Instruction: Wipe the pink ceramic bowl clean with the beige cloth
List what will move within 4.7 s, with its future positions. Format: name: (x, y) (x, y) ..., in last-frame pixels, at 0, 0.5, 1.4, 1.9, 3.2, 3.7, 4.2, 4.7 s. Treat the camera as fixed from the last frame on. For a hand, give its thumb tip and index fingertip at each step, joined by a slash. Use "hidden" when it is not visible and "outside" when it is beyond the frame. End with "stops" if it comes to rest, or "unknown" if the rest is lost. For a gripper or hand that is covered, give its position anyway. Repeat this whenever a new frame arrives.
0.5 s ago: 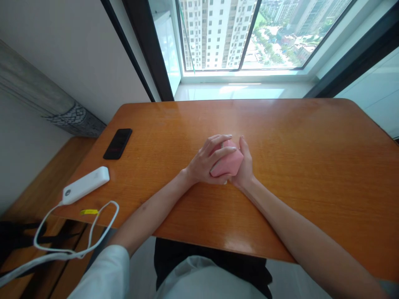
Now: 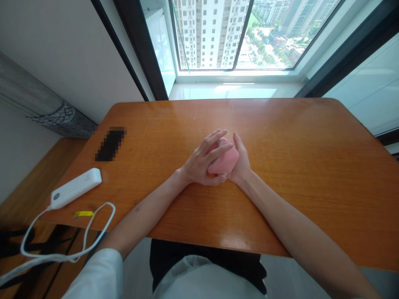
pink faceted ceramic bowl: (223, 157) (218, 157) (219, 156) (219, 154) (217, 154) stops
beige cloth: hidden hidden (227, 167) (228, 161) (224, 163) (218, 165) stops
left hand: (225, 187)/(230, 147) (217, 173)/(222, 140) (214, 161)/(225, 139) (215, 155)/(224, 136) (215, 152)/(223, 136) (212, 150)/(222, 136) stops
right hand: (239, 126)/(215, 145) (217, 153)/(223, 168) (210, 162)/(218, 169) (212, 152)/(224, 168) (206, 159)/(223, 167) (199, 167)/(202, 156) (202, 167)/(201, 157) (203, 166)/(206, 162)

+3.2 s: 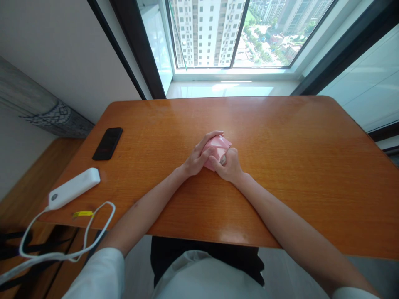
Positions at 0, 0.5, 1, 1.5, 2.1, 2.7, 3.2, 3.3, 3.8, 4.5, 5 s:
beige cloth: (223, 160) (216, 163) (216, 164) (216, 166) (216, 166) (215, 166) (213, 166) (213, 166) (213, 165) (220, 159) (227, 162)
left hand: (213, 150)/(221, 134) (211, 147)/(220, 134) (210, 147)/(219, 134) (210, 146)/(220, 134) (210, 146)/(219, 134) (210, 146)/(220, 134) (209, 145)/(219, 133) (209, 145)/(219, 133) (209, 145)/(219, 133) (208, 146)/(219, 131) (222, 157)/(219, 129)
right hand: (204, 156)/(222, 164) (198, 164)/(200, 154) (201, 165)/(200, 155) (201, 164)/(204, 160) (200, 163)/(204, 160) (199, 166)/(202, 157) (200, 163)/(200, 155) (200, 162)/(200, 155) (201, 163)/(199, 152) (199, 163)/(207, 158) (223, 135)/(213, 139)

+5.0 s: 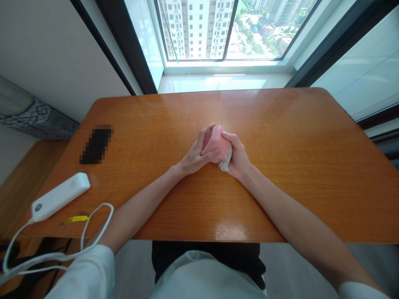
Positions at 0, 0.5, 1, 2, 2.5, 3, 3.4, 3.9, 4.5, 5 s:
beige cloth: (226, 159) (225, 158) (213, 163) (215, 162) (229, 156) (232, 156) (230, 159) (226, 163) (224, 165) (225, 162)
left hand: (220, 154)/(216, 125) (212, 150)/(215, 126) (205, 142)/(216, 135) (207, 142)/(217, 132) (205, 139)/(217, 127) (222, 152)/(215, 126) (221, 152)/(215, 126) (219, 153)/(215, 127) (219, 154)/(214, 128) (219, 157)/(214, 128)
right hand: (220, 132)/(210, 136) (206, 147)/(212, 148) (199, 158)/(203, 157) (200, 159)/(205, 160) (214, 139)/(216, 141) (227, 124)/(208, 137) (226, 126)/(208, 139) (224, 127)/(209, 135) (221, 131)/(209, 135) (214, 139)/(208, 140)

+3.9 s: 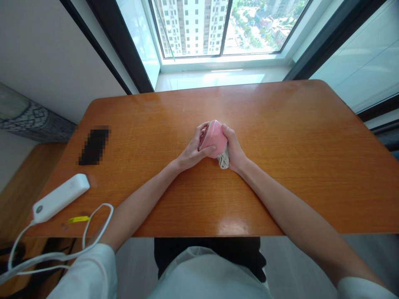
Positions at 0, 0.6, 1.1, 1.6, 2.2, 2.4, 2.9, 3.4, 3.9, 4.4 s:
beige cloth: (224, 159) (221, 162) (223, 159) (223, 159) (227, 150) (227, 150) (227, 151) (224, 155) (219, 157) (218, 158)
left hand: (216, 149)/(212, 123) (216, 151)/(211, 124) (216, 153)/(211, 125) (216, 156)/(211, 124) (218, 157)/(211, 125) (218, 157)/(211, 125) (218, 157)/(211, 124) (215, 156)/(212, 123) (213, 153)/(214, 124) (213, 151)/(216, 125)
right hand: (220, 123)/(206, 132) (217, 127)/(206, 132) (211, 135)/(205, 137) (213, 138)/(209, 145) (210, 143)/(213, 149) (211, 144)/(214, 150) (212, 149)/(212, 151) (201, 160)/(210, 152) (196, 161)/(206, 153) (195, 163)/(207, 154)

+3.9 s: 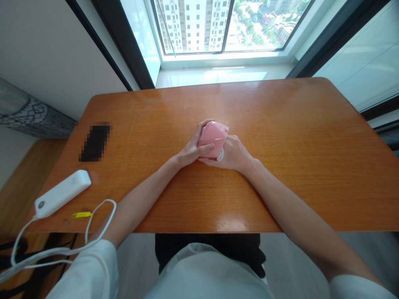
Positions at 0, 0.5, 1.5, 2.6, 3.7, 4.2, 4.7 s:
pink faceted ceramic bowl: (213, 140) (212, 139) (216, 140) (222, 139) (217, 141) (209, 132) (193, 124)
beige cloth: (221, 154) (220, 156) (224, 155) (229, 158) (230, 147) (225, 136) (199, 117)
left hand: (215, 150)/(216, 121) (216, 148)/(218, 122) (214, 142)/(220, 125) (223, 160)/(219, 123) (220, 157)/(220, 125) (204, 131)/(215, 124) (182, 112)/(205, 113)
right hand: (198, 158)/(208, 150) (197, 161)/(208, 152) (198, 154)/(215, 159) (243, 111)/(214, 132) (222, 139)/(222, 152) (217, 134)/(219, 137) (203, 147)/(201, 123)

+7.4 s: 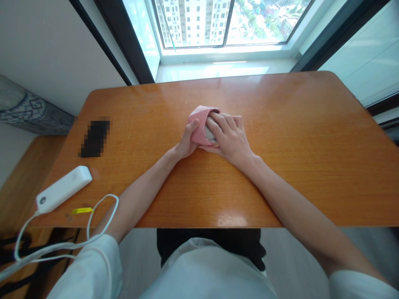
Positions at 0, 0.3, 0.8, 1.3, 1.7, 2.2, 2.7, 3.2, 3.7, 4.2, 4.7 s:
pink faceted ceramic bowl: (204, 126) (205, 125) (208, 126) (211, 129) (211, 130) (213, 135) (215, 137) (216, 133) (215, 144) (218, 147) (221, 151)
beige cloth: (211, 130) (211, 130) (219, 135) (225, 134) (233, 138) (219, 108) (221, 109) (354, 83) (215, 123) (213, 144) (227, 143)
left hand: (197, 115)/(216, 115) (195, 116)/(214, 121) (207, 131)/(216, 121) (208, 133)/(218, 123) (204, 130)/(218, 128) (216, 140)/(221, 125) (218, 141)/(221, 130) stops
right hand: (202, 142)/(201, 119) (199, 140)/(204, 120) (199, 145)/(207, 128) (212, 138)/(213, 133) (237, 123)/(231, 135) (231, 118)/(220, 112) (234, 126)/(229, 112) (338, 94)/(291, 88) (251, 130)/(222, 118) (199, 142)/(195, 126) (215, 120)/(212, 134)

